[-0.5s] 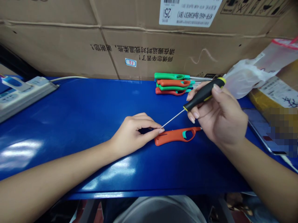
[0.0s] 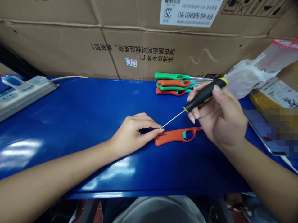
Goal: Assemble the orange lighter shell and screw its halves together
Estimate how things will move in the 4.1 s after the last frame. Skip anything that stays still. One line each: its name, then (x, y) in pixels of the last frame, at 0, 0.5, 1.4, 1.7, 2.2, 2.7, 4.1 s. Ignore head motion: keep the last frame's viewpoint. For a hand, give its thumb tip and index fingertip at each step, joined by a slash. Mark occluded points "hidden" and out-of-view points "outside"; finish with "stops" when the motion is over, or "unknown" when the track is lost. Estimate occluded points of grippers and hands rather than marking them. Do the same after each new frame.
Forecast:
black and yellow screwdriver: (201, 98) (202, 102) (183, 112) (184, 114) (180, 117) (169, 133) (176, 124)
left hand: (163, 132)/(165, 131) (162, 133)/(164, 133) (165, 147)/(166, 135) (165, 146)/(167, 135) (165, 146)/(167, 135) (165, 146)/(166, 137) (165, 146)/(165, 138)
right hand: (215, 85)/(201, 91) (210, 99)/(198, 94) (183, 106)/(177, 106) (181, 110)/(176, 110) (179, 117)/(172, 111) (173, 148)/(160, 128) (163, 132)/(155, 112)

